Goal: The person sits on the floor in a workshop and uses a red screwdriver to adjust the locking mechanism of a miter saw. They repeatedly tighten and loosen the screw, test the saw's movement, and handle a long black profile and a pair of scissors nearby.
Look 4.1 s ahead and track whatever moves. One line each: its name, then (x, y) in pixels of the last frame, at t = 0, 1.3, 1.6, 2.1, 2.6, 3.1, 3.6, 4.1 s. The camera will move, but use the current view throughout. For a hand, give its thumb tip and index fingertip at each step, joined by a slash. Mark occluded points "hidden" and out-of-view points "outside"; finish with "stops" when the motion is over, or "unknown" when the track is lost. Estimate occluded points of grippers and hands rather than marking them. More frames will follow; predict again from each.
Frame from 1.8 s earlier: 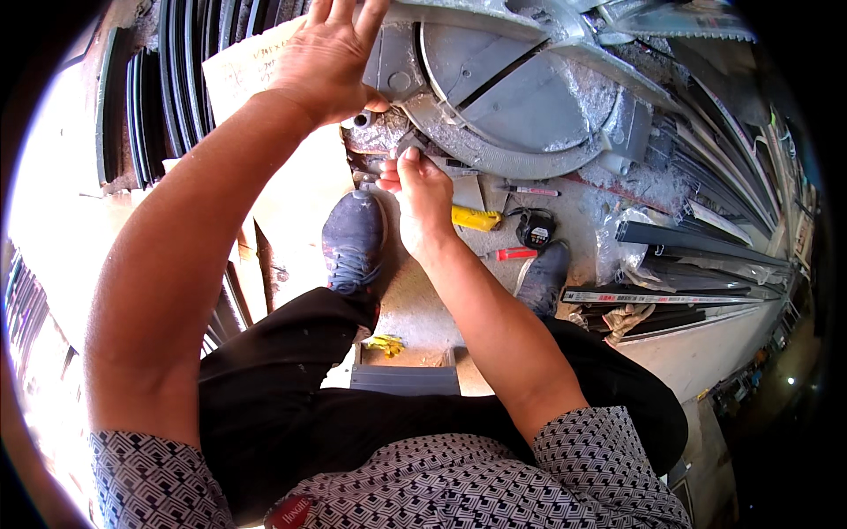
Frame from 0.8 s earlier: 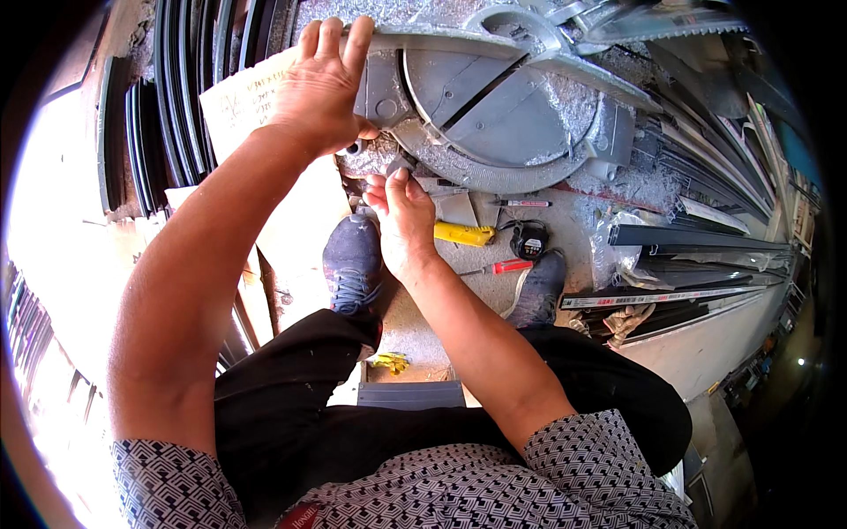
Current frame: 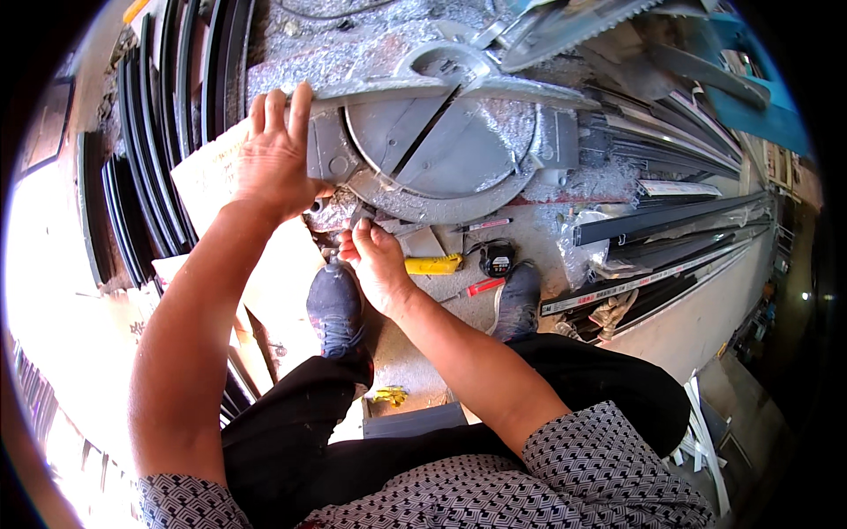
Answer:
white marker pen: hidden hidden hidden hidden hidden (520, 221) (539, 225) (544, 235)
left hand: (321, 182)/(306, 84) (314, 181)/(302, 82) (312, 180)/(296, 81) (287, 175)/(289, 81) (252, 385)/(244, 318) (366, 453)/(332, 370) (384, 471)/(351, 388) (387, 459)/(328, 369)
right hand: (359, 222)/(343, 231) (383, 234)/(364, 247) (423, 232)/(408, 240) (492, 195)/(505, 177) (487, 188)/(497, 181) (496, 239)/(504, 243) (512, 229)/(516, 231) (527, 178)/(488, 158)

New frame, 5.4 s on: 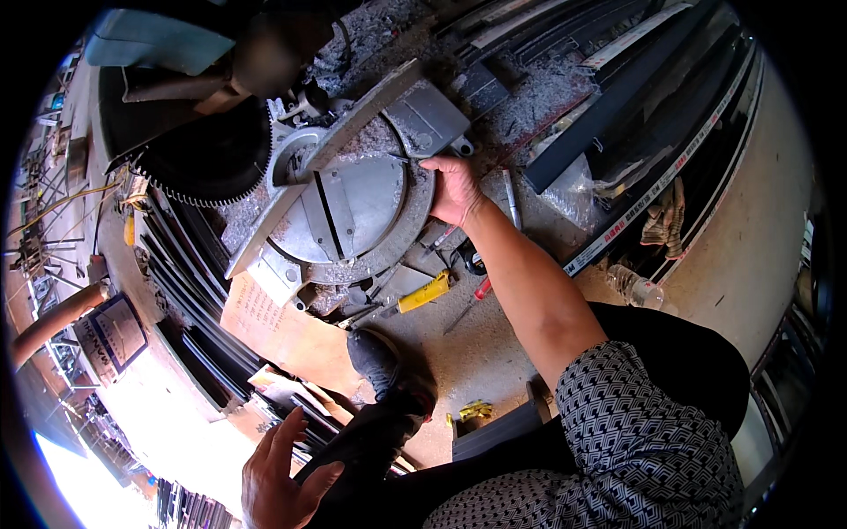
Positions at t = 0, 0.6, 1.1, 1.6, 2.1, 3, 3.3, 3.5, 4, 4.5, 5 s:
small aluminium offcut: hidden hidden hidden hidden hidden (449, 178) (454, 175) (454, 181) (462, 179) (452, 179) (476, 168)
left hand: (338, 465)/(299, 412) (349, 465)/(300, 409) (351, 464)/(302, 409) (355, 467)/(302, 409) (350, 467)/(297, 409) (351, 468)/(298, 411) (353, 468)/(300, 411) (351, 467)/(300, 411) (351, 468)/(298, 412) (352, 473)/(298, 416) (354, 478)/(305, 423)
right hand: (426, 159)/(402, 152) (425, 160)/(398, 152) (419, 174)/(395, 174) (426, 176)/(399, 175) (430, 182)/(410, 182) (486, 191)/(468, 183) (484, 192)/(478, 184) (467, 198)/(471, 188) (469, 197)/(477, 190) (462, 197)/(467, 188) (479, 187)/(496, 175)

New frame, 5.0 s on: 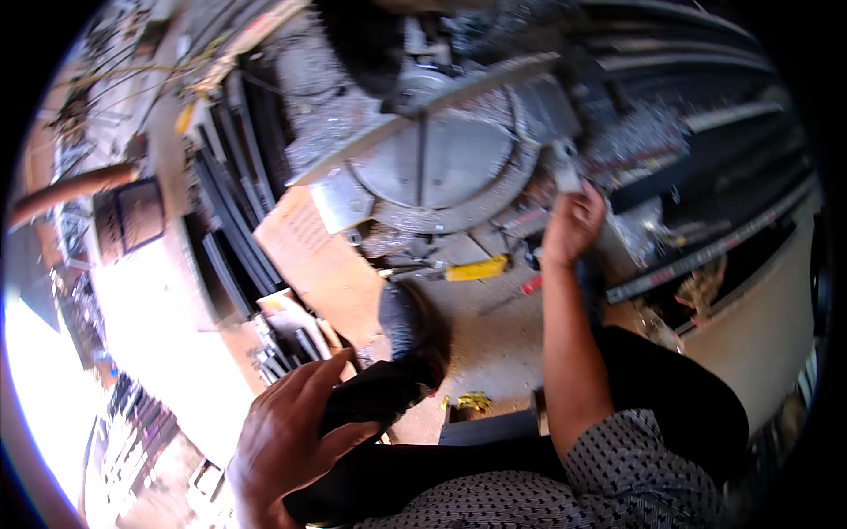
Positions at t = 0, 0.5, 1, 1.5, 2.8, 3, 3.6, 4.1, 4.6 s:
small aluminium offcut: (566, 172) (559, 189) (497, 203) (425, 248) hidden hidden hidden hidden hidden
left hand: (373, 430)/(341, 357) (378, 433)/(349, 357) (397, 454)/(374, 379) (394, 491)/(373, 424) (390, 496)/(370, 432) (390, 485)/(368, 413) (386, 456)/(376, 379) (392, 453)/(376, 384) (372, 473)/(340, 393)
right hand: (564, 190)/(581, 186) (563, 200)/(568, 199) (507, 212)/(509, 216) (435, 250)/(434, 243) (553, 205)/(541, 204) (563, 170)/(533, 164) (544, 144)/(515, 129) (517, 155)/(501, 147) (517, 177)/(509, 178)

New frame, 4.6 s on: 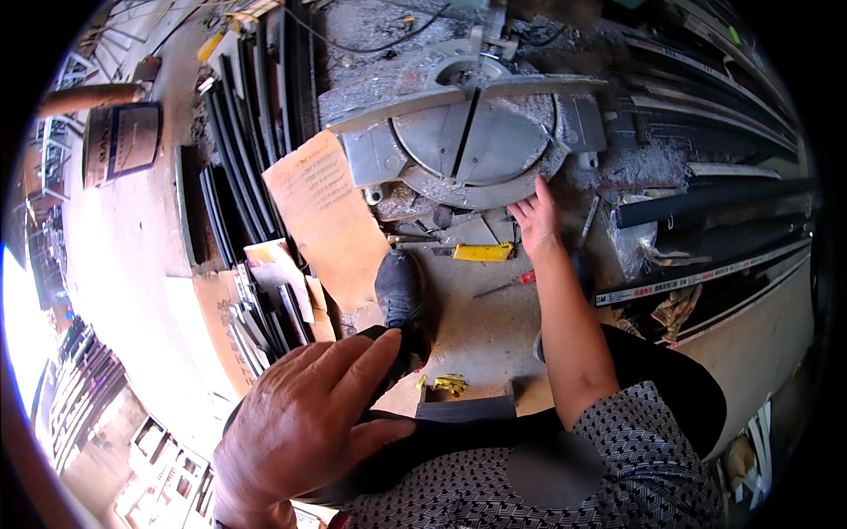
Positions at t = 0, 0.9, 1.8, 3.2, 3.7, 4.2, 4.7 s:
cardboard sheet with handwritten notes: (328, 218) (328, 218) (350, 214) (288, 284) stops
right hand: (540, 176)/(527, 176) (511, 241)/(513, 237) (734, 328)/(736, 313) (712, 296)/(703, 298) (704, 274)/(697, 276) (696, 261)/(690, 264) (692, 251)/(685, 254)

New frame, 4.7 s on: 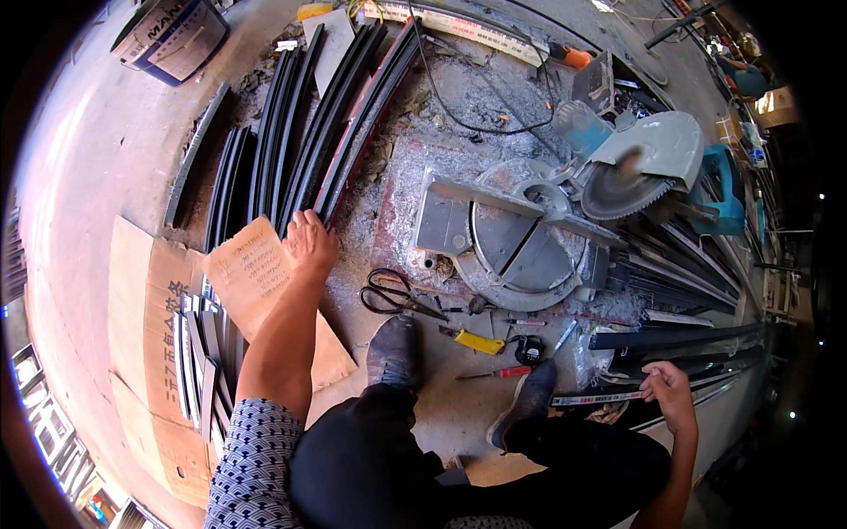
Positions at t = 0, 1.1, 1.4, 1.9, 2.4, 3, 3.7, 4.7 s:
black-handled scissors: (397, 298) (397, 298) (397, 298) (399, 298) (372, 297) (347, 303) stops
left hand: (330, 232)/(312, 220) (339, 253)/(321, 232) (332, 249)/(316, 240) (375, 266)/(358, 260) (338, 274)/(338, 282) (308, 282)/(304, 279) (377, 295)/(370, 294) (500, 390)/(492, 374)

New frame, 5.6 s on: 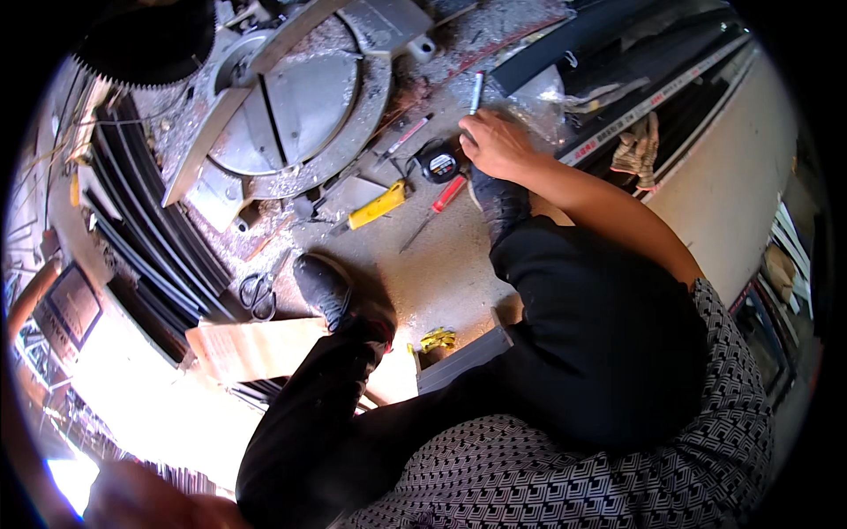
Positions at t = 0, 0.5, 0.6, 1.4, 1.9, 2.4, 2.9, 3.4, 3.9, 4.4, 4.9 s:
black tape measure: (438, 163) (421, 165) (422, 165) (433, 188) (433, 188) (433, 194) (432, 195) (443, 189) stops
slim pink and black pen: (406, 136) (406, 136) (397, 159) (387, 182) stops
left hand: outside/(202, 509) (277, 288)/(266, 286) (281, 286)/(274, 285) (327, 249)/(319, 239) (365, 224)/(342, 188) (368, 213)/(338, 186) (380, 230)/(362, 204) (339, 222)/(327, 226) (320, 203)/(326, 212) (315, 202)/(329, 224) (314, 205)/(324, 231)
right hand: (462, 138)/(467, 128) (418, 164)/(409, 143) (422, 170)/(412, 149) (428, 189)/(428, 175) (428, 187)/(429, 175) (435, 196)/(438, 183) (434, 196)/(435, 184) (428, 160)/(427, 147) (429, 128)/(428, 118) outside outside

